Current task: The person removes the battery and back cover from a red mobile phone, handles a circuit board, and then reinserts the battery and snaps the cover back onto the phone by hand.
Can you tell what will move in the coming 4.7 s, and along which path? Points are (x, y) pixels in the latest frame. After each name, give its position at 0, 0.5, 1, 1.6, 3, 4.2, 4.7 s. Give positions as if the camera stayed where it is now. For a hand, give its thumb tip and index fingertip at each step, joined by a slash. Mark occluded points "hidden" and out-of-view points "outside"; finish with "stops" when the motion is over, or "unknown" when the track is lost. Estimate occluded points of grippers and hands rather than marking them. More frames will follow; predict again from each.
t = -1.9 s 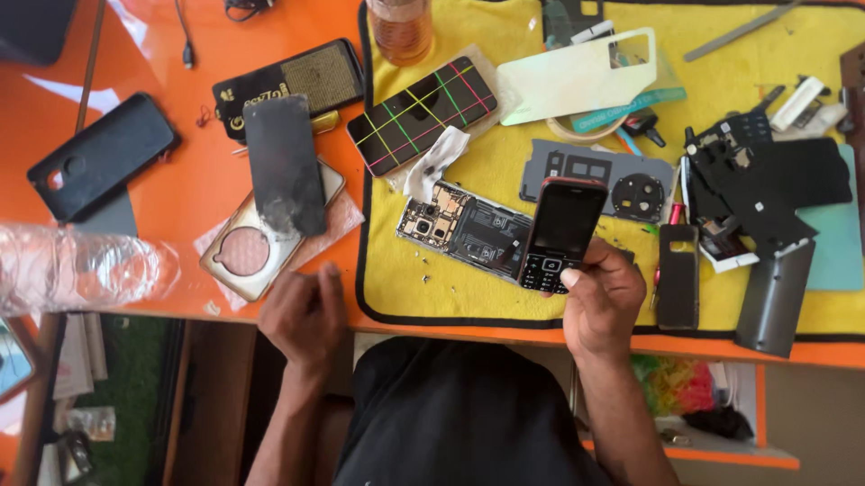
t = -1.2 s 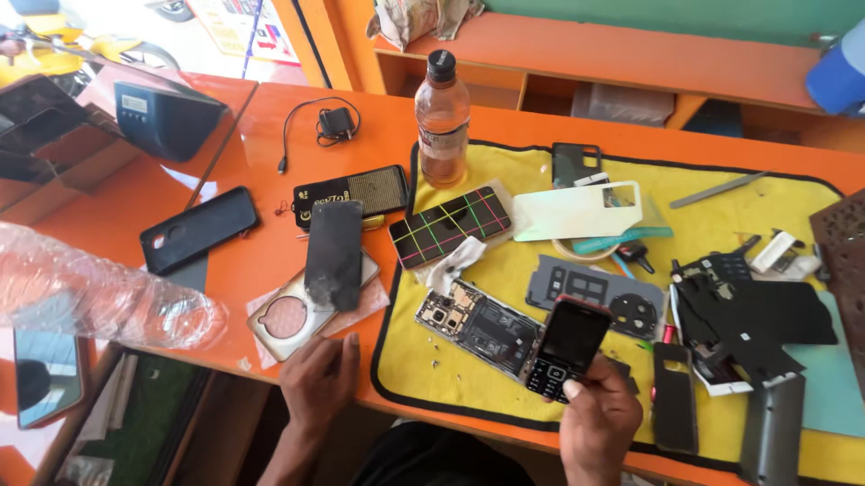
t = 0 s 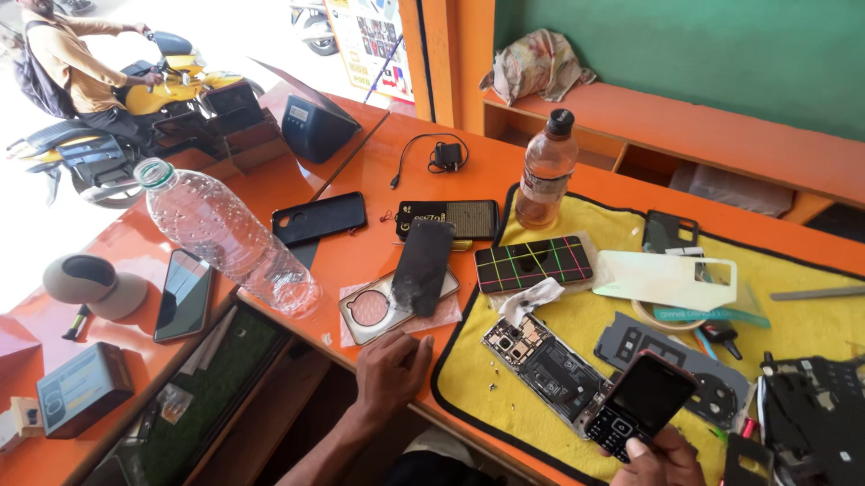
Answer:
red keypad mobile phone: (639, 406) (644, 415) (505, 356) (502, 301) (534, 282) (626, 387) (630, 376)
left hand: (429, 340)/(415, 356) (430, 345)/(417, 360) (434, 354)/(418, 372) (435, 355)/(420, 374) (446, 328)/(432, 345) (447, 345)/(434, 359) (459, 354)/(442, 365)
right hand: (637, 449)/(633, 428) (640, 450)/(640, 432) (523, 402)/(523, 376) (524, 336)/(522, 309) (553, 316)/(553, 297) (580, 383)/(587, 365) (560, 357)/(569, 341)

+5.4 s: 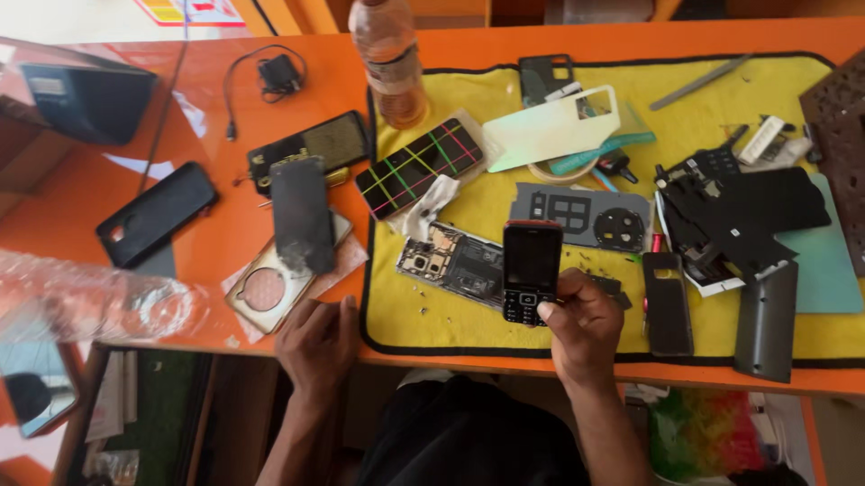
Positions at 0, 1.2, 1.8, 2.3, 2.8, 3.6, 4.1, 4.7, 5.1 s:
red keypad mobile phone: (531, 273) (542, 268) (548, 272) (549, 271) (557, 254) (534, 210) (533, 222) (467, 152) (450, 230)
black phone battery: hidden hidden hidden hidden hidden (528, 226) (528, 239) (471, 164) (454, 246)
left hand: (349, 297)/(342, 319) (340, 284)/(334, 310) (342, 285)/(338, 306) (345, 285)/(340, 304) (348, 274)/(355, 284) (514, 160)/(598, 206) (506, 171)/(585, 212) (425, 121)/(506, 122) (416, 196)/(491, 207)
right hand: (545, 310)/(550, 298) (555, 306)/(557, 293) (557, 309)/(559, 295) (560, 307)/(560, 294) (571, 295)/(568, 275) (586, 298)/(574, 296) (532, 283)/(549, 251) (549, 316)/(557, 305) (557, 324)/(561, 314)

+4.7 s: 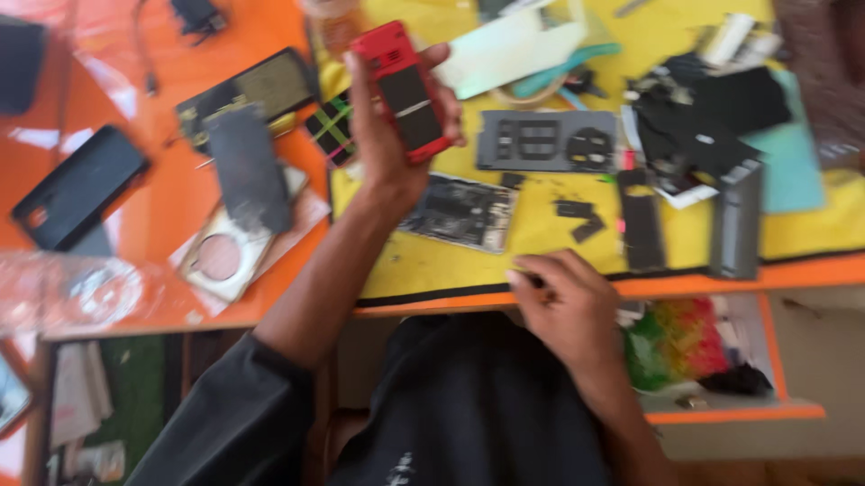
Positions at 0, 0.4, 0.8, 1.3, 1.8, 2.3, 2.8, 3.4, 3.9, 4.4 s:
red keypad mobile phone: (403, 92) (395, 192) (309, 228) (316, 233) (311, 235) (309, 235) (347, 274) (489, 336) (343, 245) (300, 218)
black phone battery: (409, 107) (394, 212) (319, 245) (329, 250) (325, 250) (326, 247) (372, 278) (508, 353) (390, 284) (353, 247)
pink-red precision screwdriver: (627, 165) (627, 165) (627, 165) (627, 165) (627, 165) (627, 177) (651, 274) (466, 283) (267, 265) (199, 268)
flat black phone inner sheet: (714, 119) (714, 119) (714, 119) (748, 89) (740, 89) (709, 103) stops
left hand: (343, 55)/(445, 48) (345, 157)/(440, 157) (257, 241)/(349, 198) (266, 238)/(352, 195) (259, 237)/(350, 195) (261, 233)/(349, 191) (271, 250)/(400, 217) (441, 273)/(523, 255) (294, 206)/(371, 160) (251, 170)/(337, 146)
right hand: (516, 271)/(523, 258) (525, 278)/(528, 266) (680, 167)/(716, 133) (702, 129)/(730, 95) (671, 133)/(679, 128) (630, 164)/(639, 168) (736, 204)/(798, 140) (621, 275)/(697, 207) (370, 266)/(362, 237) (299, 259)/(311, 246)

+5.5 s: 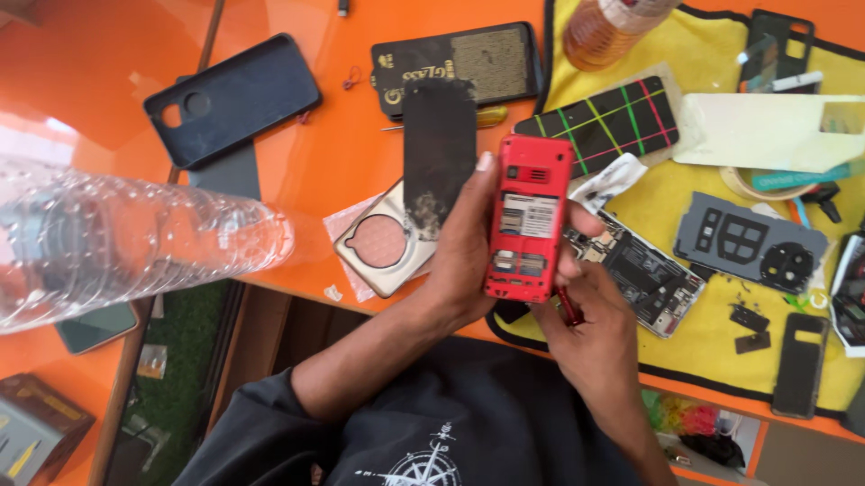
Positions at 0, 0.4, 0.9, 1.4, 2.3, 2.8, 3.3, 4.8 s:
red keypad mobile phone: (527, 219) (548, 221) (558, 230) (567, 226) (556, 233) (537, 227) (528, 238) (287, 339)
black phone battery: (511, 311) (511, 311) (511, 311) (511, 311) (511, 311) (511, 311) hidden (455, 267)
pink-red precision screwdriver: (569, 305) (561, 324) (568, 296) (582, 281) (595, 245) (583, 245) (558, 263) (474, 234)
left hand: (478, 155)/(568, 172) (504, 163)/(577, 185) (517, 174)/(572, 185) (523, 174)/(575, 189) (522, 179)/(568, 201) (497, 177)/(550, 192) (488, 189)/(534, 196) (218, 321)/(297, 294)
right hand: (532, 295)/(549, 283) (561, 309)/(567, 280) (550, 294)/(552, 259) (552, 280)/(566, 253) (535, 261)/(579, 254) (534, 249)/(550, 228) (526, 269)/(543, 255) (467, 284)/(469, 242)

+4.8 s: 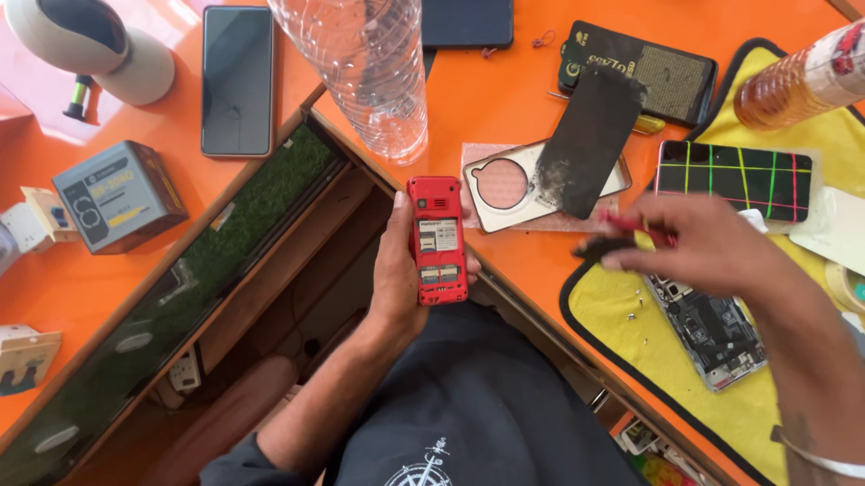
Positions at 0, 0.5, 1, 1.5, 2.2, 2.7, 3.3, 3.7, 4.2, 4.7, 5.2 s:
red keypad mobile phone: (438, 240) (474, 219) (516, 152) (526, 120) (515, 117) (492, 145) (510, 152) (540, 167) (546, 172) (541, 176) (540, 177)
black phone battery: (603, 248) (555, 207) (586, 144) (602, 99) (590, 133) (576, 112) (595, 125) stops
pink-red precision screwdriver: (638, 225) (573, 190) (607, 123) (631, 78) (615, 114) (615, 106) (633, 106) (715, 126) (693, 112) (641, 117) (636, 113)
silver phone case with round cutout: (541, 181) (570, 131) (612, 70) (622, 8) stops
dark worn screen panel: (588, 142) (642, 104) (697, 51) outside outside stops
pink bubble wrap sleeve: (547, 216) (539, 159) (558, 86) (635, 30) stops
black and gold screen protector pack: (638, 76) (638, 76) (684, 8) outside outside stops
left hand: (393, 194)/(462, 206) (453, 168)/(494, 190) (508, 97)/(534, 118) (536, 74)/(550, 59) (512, 62)/(538, 102) (486, 86)/(524, 131) (498, 109)/(544, 126) (550, 105)/(602, 129) (566, 122)/(600, 140) (556, 124)/(582, 136) (552, 122)/(579, 141)
right hand: (603, 269)/(612, 236) (552, 218)/(565, 198) (584, 151)/(596, 144) (592, 108)/(605, 96) (582, 136)/(599, 114) (591, 113)/(611, 91) (617, 125)/(612, 116) (711, 130)/(822, 96) (667, 126)/(781, 79) (610, 136)/(686, 84) (614, 133)/(675, 80)

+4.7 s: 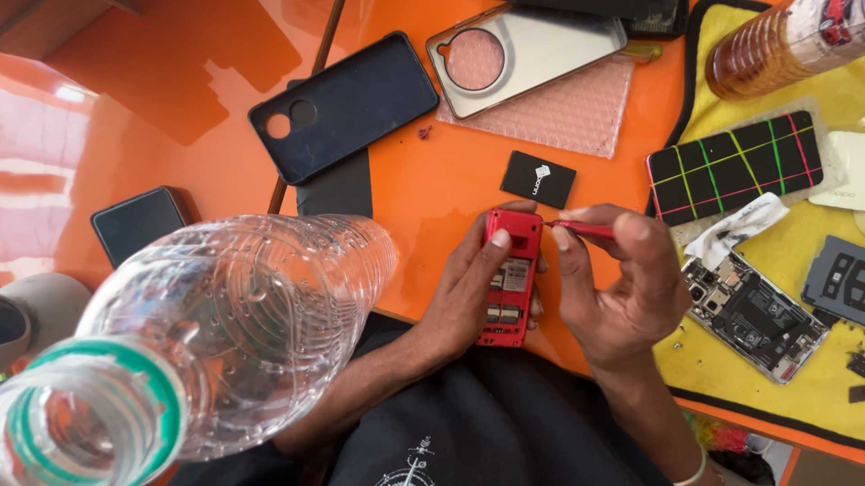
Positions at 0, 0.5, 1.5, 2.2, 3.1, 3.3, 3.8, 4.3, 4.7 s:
pink-red precision screwdriver: (589, 228) (583, 222) (563, 217) (564, 206) (591, 205) (596, 198) (600, 190) (594, 209) (594, 206)
right hand: (562, 233)/(629, 209) (565, 231)/(614, 199) (556, 228)/(598, 191) (557, 214)/(596, 175) (574, 209)/(627, 166) (569, 213)/(630, 164) (558, 210)/(630, 150) (573, 216)/(632, 167) (585, 225)/(639, 178)

